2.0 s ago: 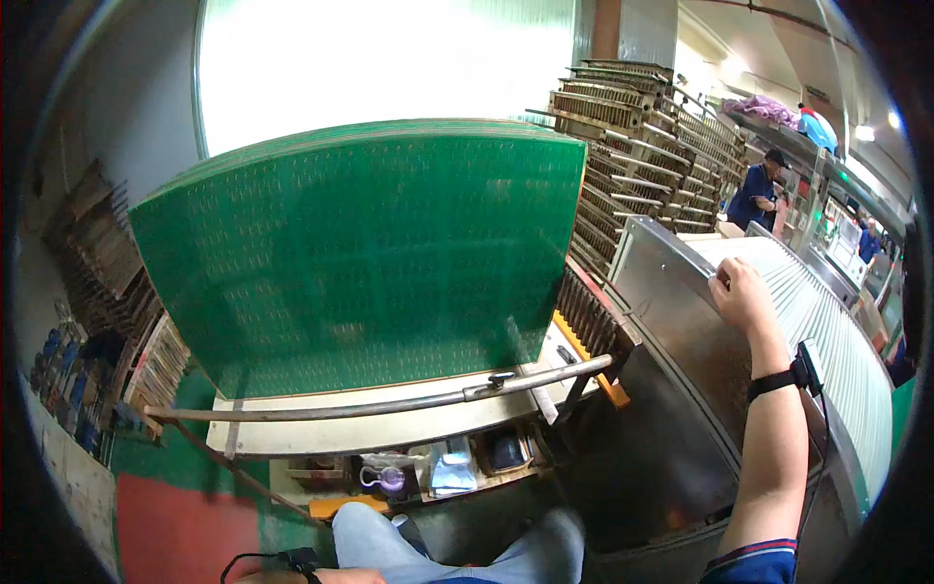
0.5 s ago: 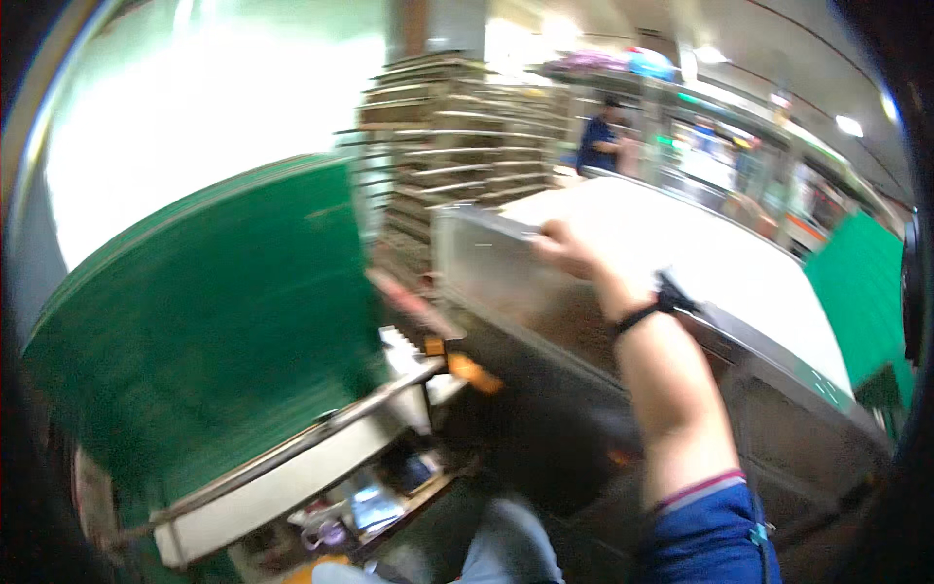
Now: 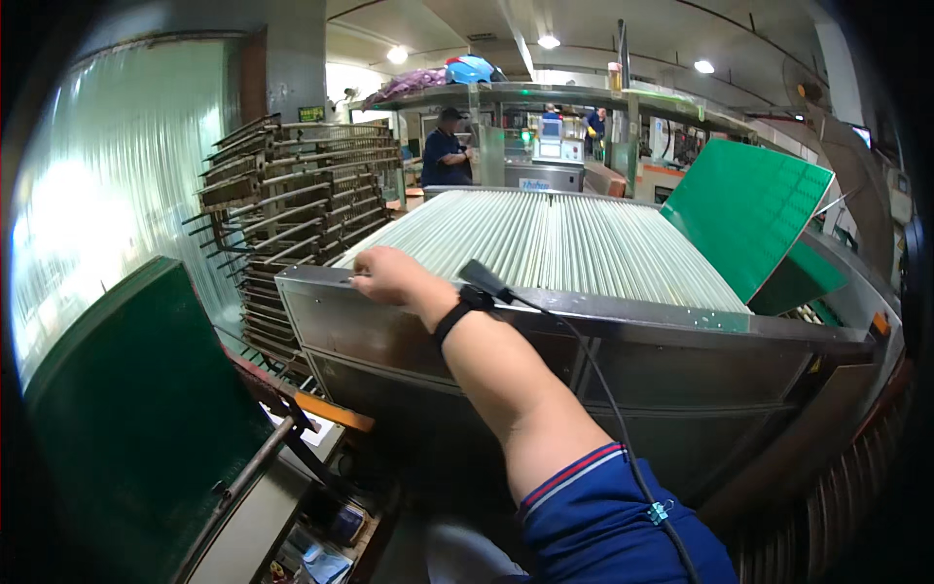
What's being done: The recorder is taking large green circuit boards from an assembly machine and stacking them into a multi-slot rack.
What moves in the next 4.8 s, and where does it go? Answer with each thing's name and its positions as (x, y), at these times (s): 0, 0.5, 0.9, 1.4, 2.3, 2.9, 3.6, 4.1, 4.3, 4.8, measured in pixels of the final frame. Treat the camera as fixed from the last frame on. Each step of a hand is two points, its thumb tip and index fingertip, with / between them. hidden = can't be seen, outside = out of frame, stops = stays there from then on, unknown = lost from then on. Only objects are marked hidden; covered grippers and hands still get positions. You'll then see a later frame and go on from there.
large green circuit board: (744, 212) (744, 212) (740, 212) (731, 189) (222, 143) (76, 256) (71, 275) (77, 278) (56, 265) (63, 278)
right hand: (360, 280)/(361, 269) (736, 174)/(760, 169) (773, 220)/(777, 231) (780, 196)/(783, 208) (540, 98)/(513, 91) (397, 87)/(369, 87) (366, 73)/(337, 77) (361, 63)/(328, 73) (310, 54)/(281, 70) (261, 96)/(244, 106)

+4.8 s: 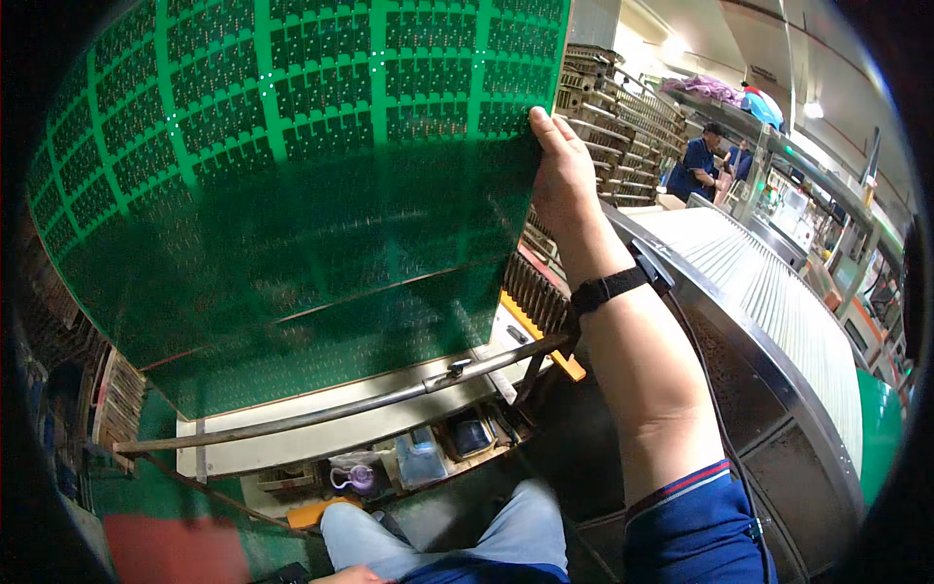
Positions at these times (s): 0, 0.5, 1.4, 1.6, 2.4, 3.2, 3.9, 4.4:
large green circuit board: (299, 161) (302, 162) (275, 184) (293, 239) (343, 241) stops
left hand: (384, 581)/outside (387, 579)/outside (390, 578)/outside (390, 580)/outside (382, 582)/outside (433, 555)/(417, 566) (453, 546)/(428, 555) (467, 548)/(437, 555)
right hand: (537, 108)/(520, 108) (525, 126)/(509, 129) (299, 34)/outside (325, 105)/(343, 73) (862, 322)/(876, 316) unknown

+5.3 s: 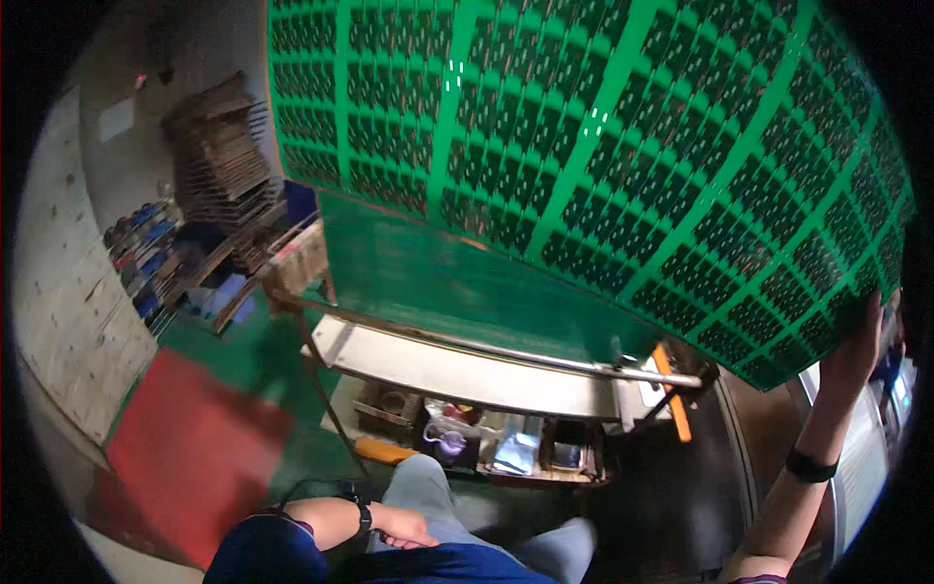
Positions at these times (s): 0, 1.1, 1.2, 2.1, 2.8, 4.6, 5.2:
large green circuit board: (613, 146) (540, 181) (534, 184) (555, 180) (553, 184) (498, 197) (509, 247)
left hand: (438, 544)/(404, 546) (430, 531)/(400, 531) (432, 531)/(401, 533) (413, 528)/(397, 530) (420, 526)/(400, 530) (411, 515)/(396, 517) (406, 521)/(390, 523)
right hand: (876, 303)/(865, 274) (794, 234)/(784, 222) (788, 232)/(776, 218) (726, 192)/(715, 187) (703, 215)/(694, 216) (522, 89)/(551, 68) (652, 170)/(667, 130)

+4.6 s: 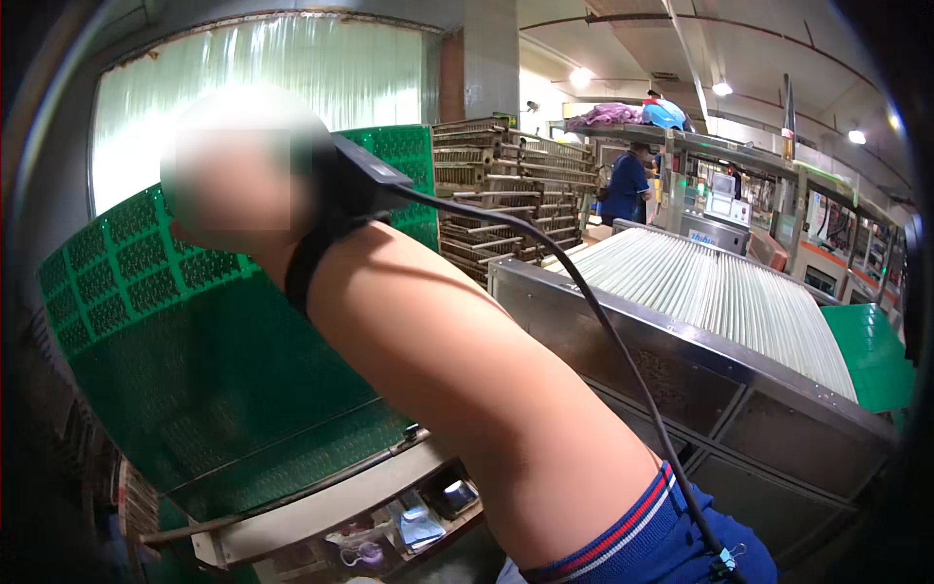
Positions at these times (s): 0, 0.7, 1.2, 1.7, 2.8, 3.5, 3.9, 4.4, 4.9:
large green circuit board: (233, 328) (273, 364) stops
large green circuit board: (868, 355) (868, 355) (868, 355) hidden (879, 311) (588, 286) (277, 271) (255, 309) (254, 337)
right hand: (184, 225)/(209, 177) (350, 228)/(351, 172) (883, 298)/(889, 305) unknown

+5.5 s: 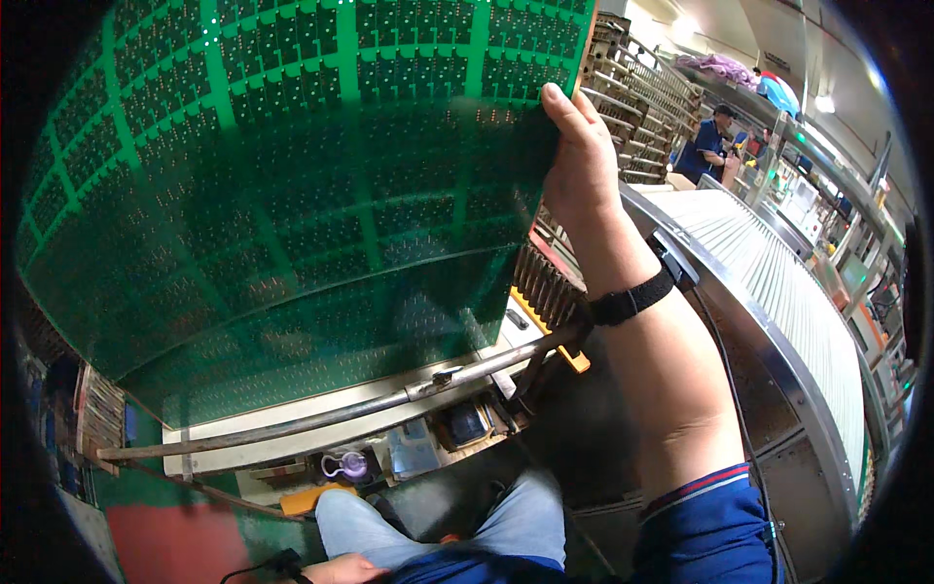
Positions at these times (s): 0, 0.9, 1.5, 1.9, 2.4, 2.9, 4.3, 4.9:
large green circuit board: (299, 153) (283, 143) (277, 146) (258, 159) (274, 249) (300, 233) stops
right hand: (547, 86)/(529, 78) (540, 89)/(525, 92) (585, 43)/(576, 61) unknown

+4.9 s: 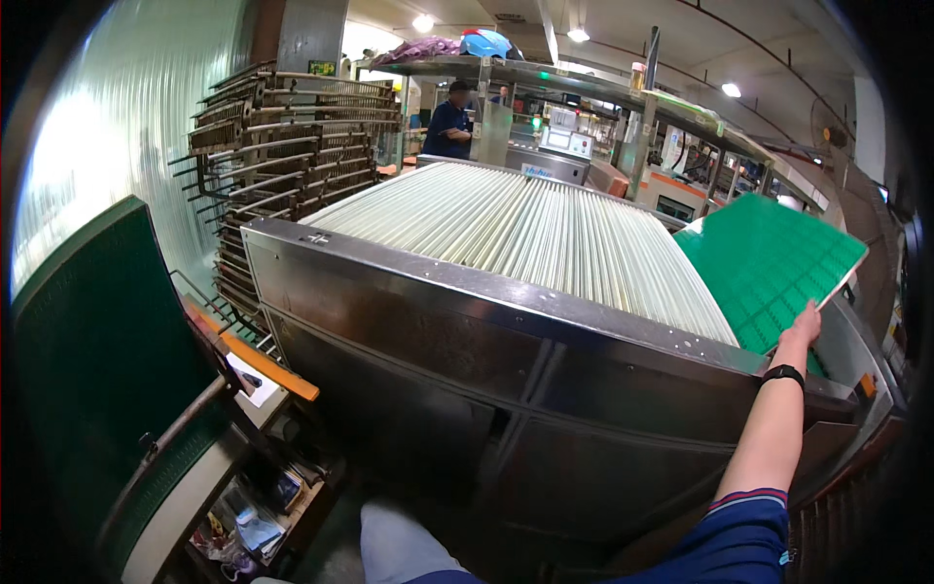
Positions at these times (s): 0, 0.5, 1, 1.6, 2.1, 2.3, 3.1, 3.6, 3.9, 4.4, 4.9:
large green circuit board: (766, 266) (727, 86) (48, 230) hidden hidden hidden (66, 256) (51, 292) (36, 274) (49, 326) (87, 379)
right hand: (813, 296)/(807, 297) (808, 193)/(792, 181) (536, 97)/(538, 65) (392, 76)/(363, 74) (316, 83)/(299, 84) (305, 77)/(278, 84) (230, 103)/(218, 116) (269, 29)/(274, 39) unknown

